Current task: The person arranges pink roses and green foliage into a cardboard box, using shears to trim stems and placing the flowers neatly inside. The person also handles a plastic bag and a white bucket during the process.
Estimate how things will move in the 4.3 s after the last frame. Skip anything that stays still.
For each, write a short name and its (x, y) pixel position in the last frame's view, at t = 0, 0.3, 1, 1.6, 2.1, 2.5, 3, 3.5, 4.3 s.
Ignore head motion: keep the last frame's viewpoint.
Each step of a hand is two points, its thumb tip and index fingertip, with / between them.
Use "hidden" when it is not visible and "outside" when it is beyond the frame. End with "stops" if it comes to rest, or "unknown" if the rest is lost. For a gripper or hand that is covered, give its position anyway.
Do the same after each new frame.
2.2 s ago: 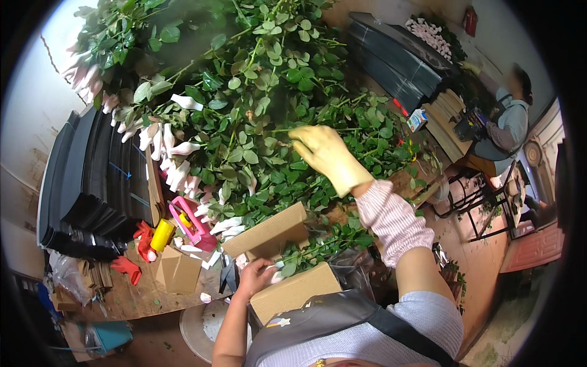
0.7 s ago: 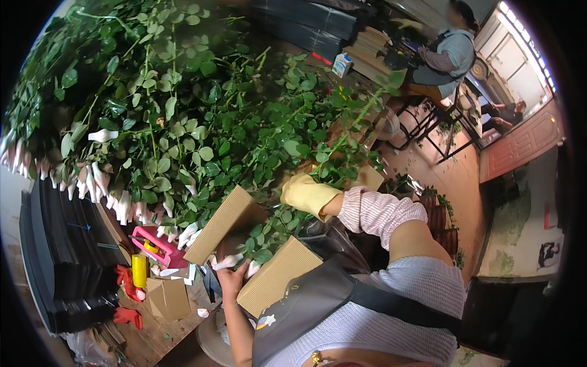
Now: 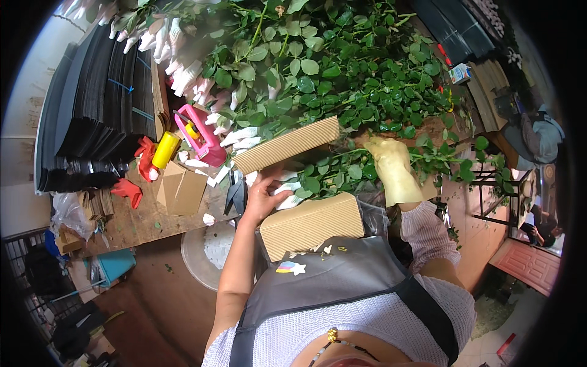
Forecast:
leafy pink rose stem: (371, 160) (368, 158) (355, 171) (355, 171) (355, 171) (355, 171) (355, 171) hidden hidden
rose stem with white-netted bud: hidden hidden (306, 64) (243, 56) (243, 56) hidden hidden hidden hidden
bunch of long-stemmed netted roses: hidden hidden hidden hidden outside outside (290, 112) (324, 107) (335, 137)
long rose stem with netted bud: hidden hidden hidden hidden hidden hidden hidden (316, 1) (542, 103)
left hand: (288, 196)/(281, 174) (291, 195)/(285, 176) (289, 183)/(287, 175) (290, 178)/(286, 171) (296, 178)/(294, 170) (292, 178)/(289, 169) (234, 153)/(206, 111) (239, 131)/(244, 102) (129, 203)/(153, 221)
right hand: (379, 150)/(369, 143) (372, 158)/(366, 144) (329, 34)/(315, 27) (266, 14)/(238, 8) outside outside (396, 116)/(375, 100) (434, 87)/(411, 70) (532, 93)/(524, 79)

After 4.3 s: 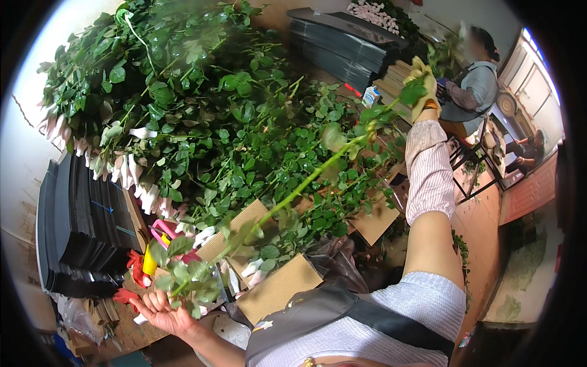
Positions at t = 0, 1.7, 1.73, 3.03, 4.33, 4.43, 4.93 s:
orange and yellow shears: hidden (360, 129) (357, 127) (368, 178) (342, 203) (349, 203) (371, 124)
bunch of long-stemmed netted roses: (271, 213) (268, 196) (267, 196) (255, 209) (257, 222) (252, 199) (252, 202)
left hand: (130, 298)/(152, 311) (136, 267)/(137, 254) (137, 266)/(138, 253) (150, 266)/(154, 255) (144, 254)/(150, 247) (130, 257)/(135, 250) (133, 252)/(141, 243)
right hand: (425, 61)/(412, 56) (372, 133)/(374, 129) (372, 133)/(375, 130) (383, 157)/(360, 166) (338, 210)/(341, 213) (347, 210)/(351, 212) (369, 132)/(373, 118)

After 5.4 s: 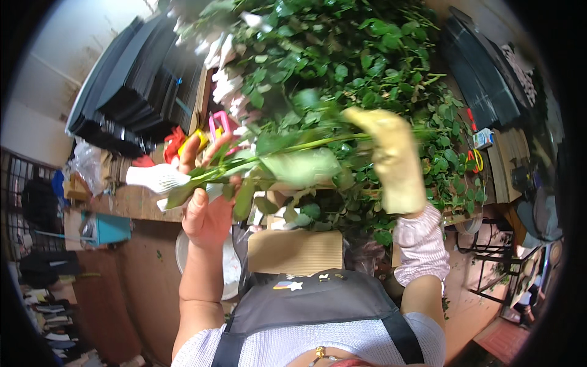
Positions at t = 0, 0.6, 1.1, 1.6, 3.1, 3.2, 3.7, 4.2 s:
bunch of long-stemmed netted roses: (289, 154) (287, 238) (285, 253) (276, 244) (349, 201) (349, 201) (301, 214) (301, 214)
left hand: (203, 184)/(200, 139) (217, 269)/(231, 240) (219, 319)/(229, 309) (204, 298)/(212, 285) (292, 208)/(295, 189) (294, 208)/(295, 187) (296, 205)/(291, 192) (298, 204)/(292, 193)
right hand: (372, 139)/(351, 115) (368, 210)/(359, 189) (373, 221)/(363, 192) (352, 223)/(345, 201) (409, 200)/(394, 186) (410, 196)/(397, 187) (390, 190)/(385, 171) (308, 191)/(311, 173)

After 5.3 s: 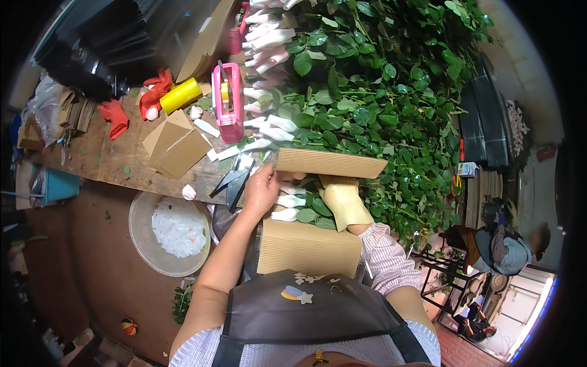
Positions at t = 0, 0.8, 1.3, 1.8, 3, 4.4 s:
white mesh bud sleeves: (286, 195) (230, 172) (272, 201) (273, 214) hidden hidden
left hand: (275, 171)/(271, 173) (243, 171)/(244, 178) (278, 200)/(271, 205) (274, 216)/(262, 212) (262, 216)/(254, 197) (290, 208)/(282, 178)
right hand: (320, 186)/(319, 163) (312, 198)/(318, 167) (313, 201)/(320, 169) (308, 217)/(310, 205) (305, 220)/(307, 218) (293, 186)/(287, 171)

